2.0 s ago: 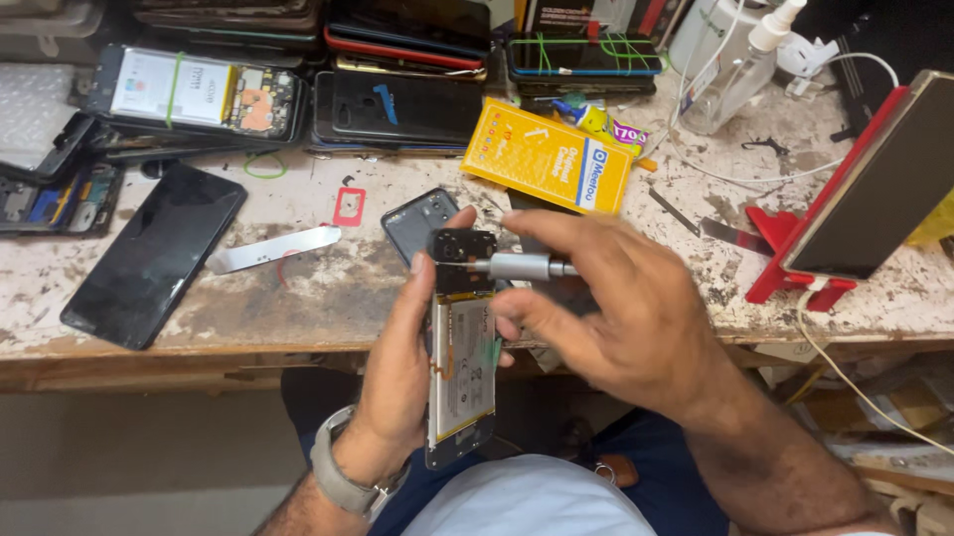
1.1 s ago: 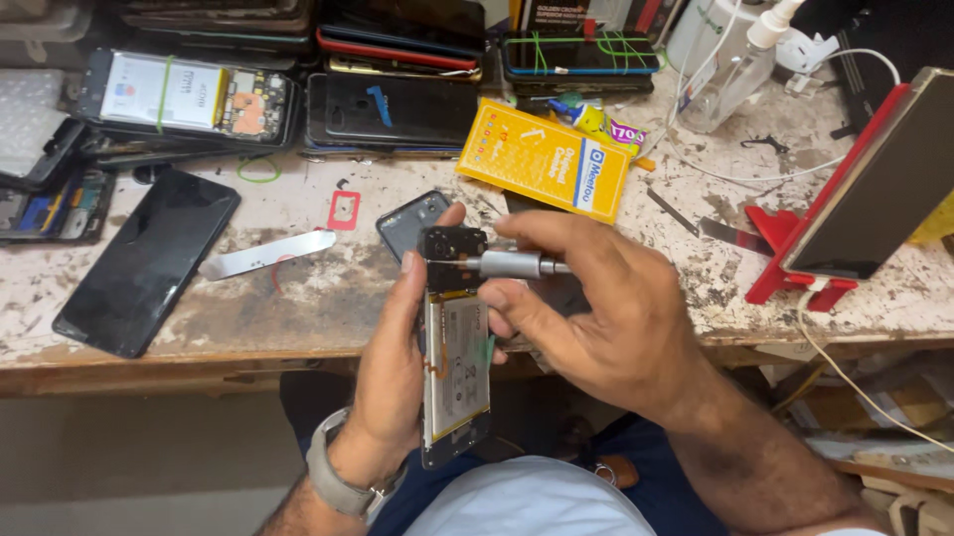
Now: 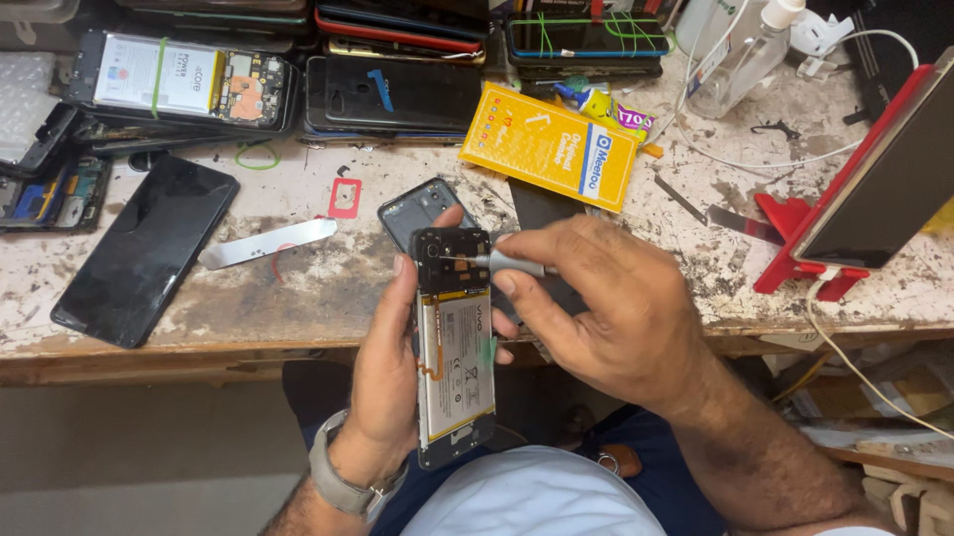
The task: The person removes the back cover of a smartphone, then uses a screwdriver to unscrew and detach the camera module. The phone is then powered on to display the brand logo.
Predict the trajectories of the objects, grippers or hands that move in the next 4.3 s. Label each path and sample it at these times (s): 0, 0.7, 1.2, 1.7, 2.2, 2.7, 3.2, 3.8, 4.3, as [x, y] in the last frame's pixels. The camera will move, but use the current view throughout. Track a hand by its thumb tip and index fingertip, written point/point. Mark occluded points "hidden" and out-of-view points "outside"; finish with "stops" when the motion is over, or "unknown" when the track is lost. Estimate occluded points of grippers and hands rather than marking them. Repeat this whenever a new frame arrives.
silver precision screwdriver: [519, 264] [516, 258] [525, 253] [541, 245] [549, 257] [542, 256] [550, 249] [540, 245] [544, 233]
left hand: [396, 260]/[458, 214] [401, 256]/[463, 210] [395, 254]/[458, 209] [372, 273]/[468, 255] [396, 261]/[477, 224] [399, 265]/[474, 224] [400, 265]/[475, 222] [396, 263]/[468, 219] [385, 259]/[457, 218]
right hand: [506, 280]/[516, 246] [523, 291]/[513, 233] [504, 287]/[529, 211] [534, 259]/[534, 228] [543, 270]/[551, 246] [538, 273]/[547, 247] [528, 278]/[542, 209] [542, 258]/[540, 222] [554, 257]/[548, 236]

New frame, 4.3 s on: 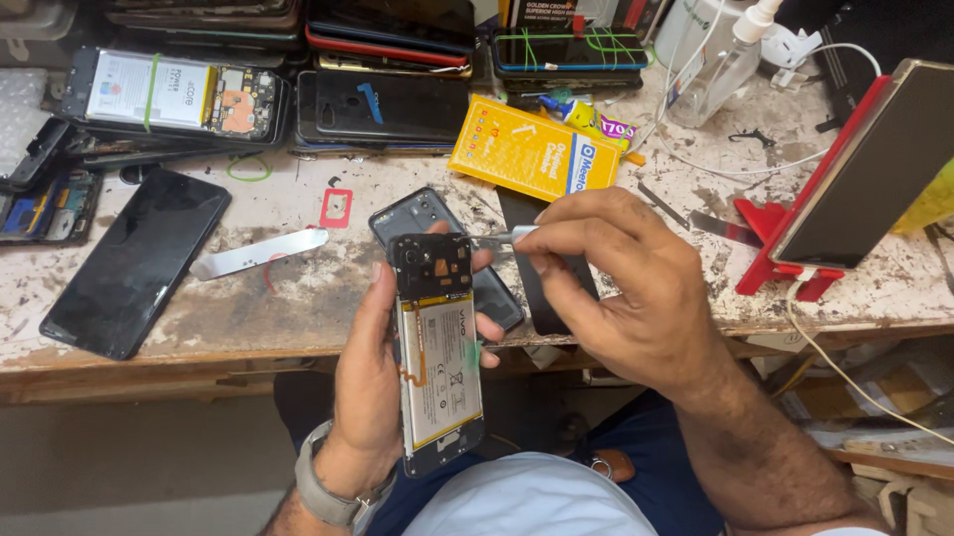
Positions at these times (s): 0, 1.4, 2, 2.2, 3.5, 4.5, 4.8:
opened smartphone with exposed battery: [438, 353] [445, 359] [440, 357] [438, 354] [437, 355] [456, 358] [456, 360]
silver precision screwdriver: [529, 238] [535, 266] [539, 252] [534, 251] [550, 250] [512, 261] [512, 266]
left hand: [376, 265]/[446, 226] [386, 278]/[464, 241] [378, 273]/[458, 238] [377, 273]/[451, 233] [369, 272]/[460, 254] [397, 272]/[458, 227] [407, 275]/[465, 232]
right hand: [540, 261]/[533, 240] [529, 278]/[538, 249] [537, 279]/[534, 217] [542, 276]/[532, 231] [557, 265]/[556, 236] [513, 280]/[515, 251] [527, 292]/[517, 252]

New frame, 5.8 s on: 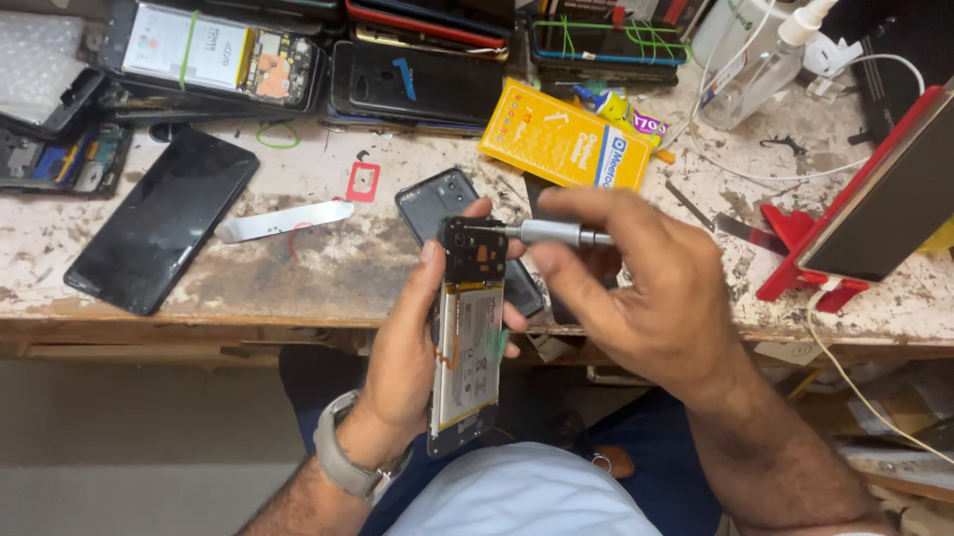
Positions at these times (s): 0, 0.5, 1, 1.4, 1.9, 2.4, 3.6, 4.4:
silver precision screwdriver: [552, 232] [560, 252] [546, 246] [536, 245] [537, 241] [543, 237] [540, 230] [532, 234]
left hand: [423, 244]/[481, 205] [407, 253]/[496, 244] [427, 246]/[486, 206] stops
right hand: [541, 253]/[554, 205] [555, 255]/[550, 234] [546, 264]/[553, 237] [531, 263]/[539, 232] [546, 265]/[530, 230] [544, 262]/[568, 211] [541, 249]/[545, 223] [529, 252]/[541, 223]

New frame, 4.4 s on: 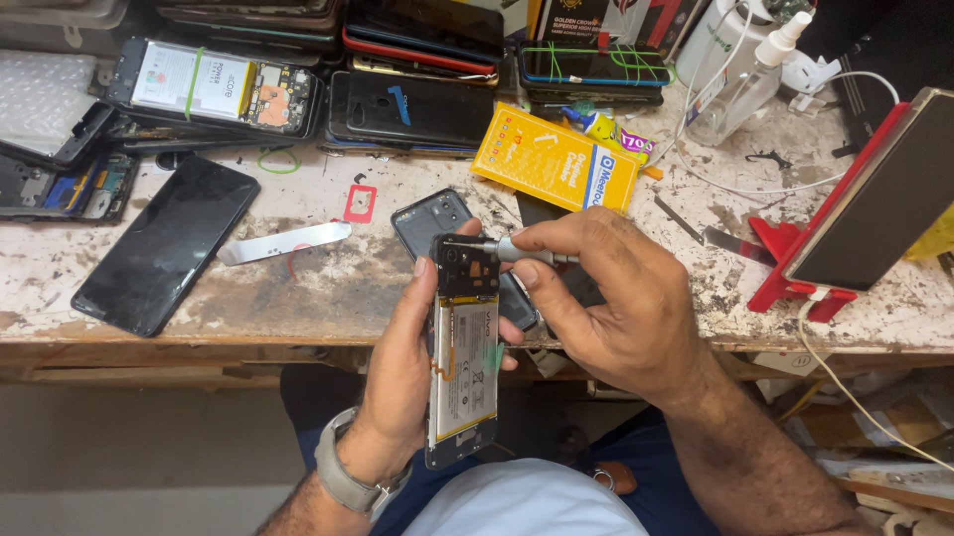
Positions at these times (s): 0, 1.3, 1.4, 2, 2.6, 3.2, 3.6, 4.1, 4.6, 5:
opened smartphone with exposed battery: [464, 350] [468, 351] [471, 352] [466, 346] [467, 339] [459, 335] [433, 339] [473, 341] stops
silver precision screwdriver: [523, 252] [520, 275] [527, 267] [510, 267] [521, 260] [518, 251] [626, 241] [621, 248] [614, 258] [614, 258]
left hand: [420, 263]/[477, 227] [424, 262]/[477, 222] [425, 263]/[478, 222] [420, 259]/[475, 218] [419, 251]/[478, 218] [413, 242]/[494, 245] [362, 258]/[461, 244] [410, 254]/[506, 250] [413, 258]/[494, 264] [411, 255]/[472, 250]
right hand: [520, 269]/[531, 241] [517, 287]/[522, 228] [516, 288]/[525, 216] [527, 292]/[524, 268] [531, 254]/[523, 219] [531, 272]/[531, 257] [622, 247]/[640, 232] [543, 275]/[537, 249] [503, 301]/[465, 246] [500, 295]/[456, 238]

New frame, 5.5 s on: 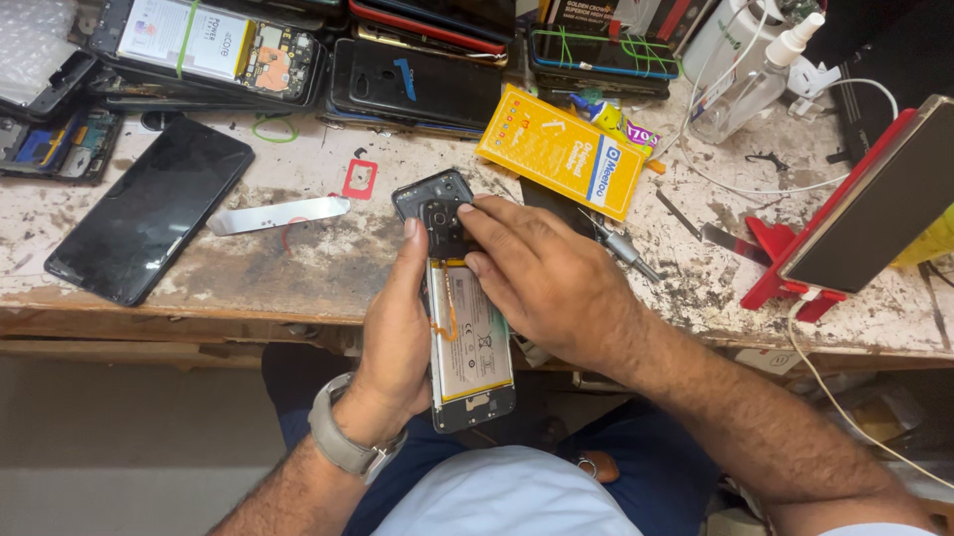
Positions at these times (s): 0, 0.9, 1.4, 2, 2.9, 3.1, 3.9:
left hand: [406, 232]/[468, 224] [407, 229]/[500, 245] [406, 231]/[500, 253] [397, 228]/[485, 242] [397, 224]/[484, 236] [393, 225]/[472, 231] [400, 226]/[487, 253]
right hand: [474, 265]/[470, 210] [478, 275]/[471, 199] [475, 279]/[473, 210] [482, 277]/[465, 214] [492, 312]/[453, 208] [490, 286]/[450, 204] [483, 268]/[474, 195]

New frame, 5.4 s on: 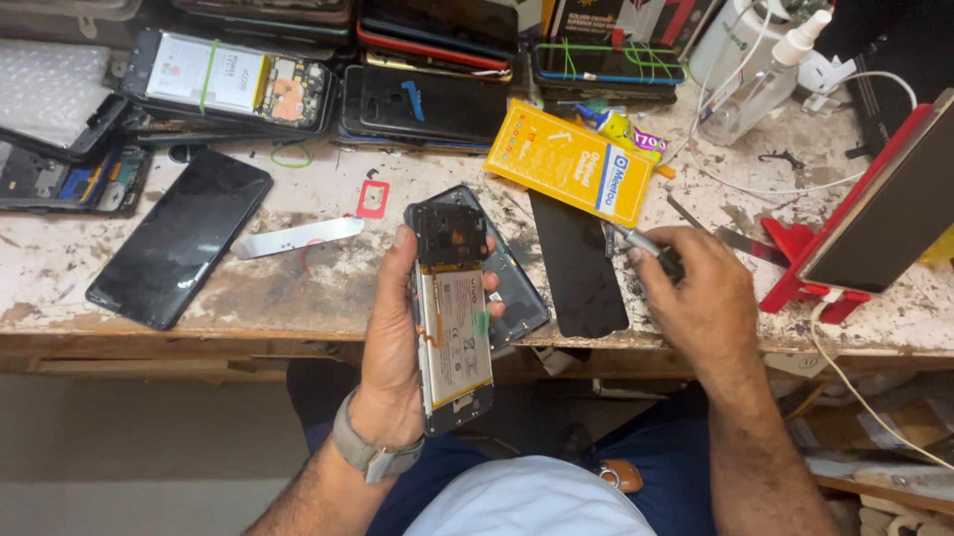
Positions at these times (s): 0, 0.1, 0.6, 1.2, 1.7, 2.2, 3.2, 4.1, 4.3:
silver precision screwdriver: [642, 243] [642, 226] [524, 220] [520, 219] [517, 214] [562, 205] [557, 281] [589, 247] hidden
left hand: [395, 231]/[471, 230] [396, 235]/[472, 230] [413, 237]/[480, 236] [421, 240]/[478, 234] [422, 242]/[482, 237] [415, 241]/[478, 237] [417, 242]/[476, 236] [397, 226]/[482, 227] [402, 225]/[493, 234]
right hand: [640, 255]/[651, 243] [634, 235]/[640, 210] [525, 229]/[525, 197] [520, 232]/[524, 198] [516, 224]/[519, 188] [579, 223]/[586, 210] [554, 303]/[555, 282] [572, 254]/[589, 234] [519, 276]/[511, 222]

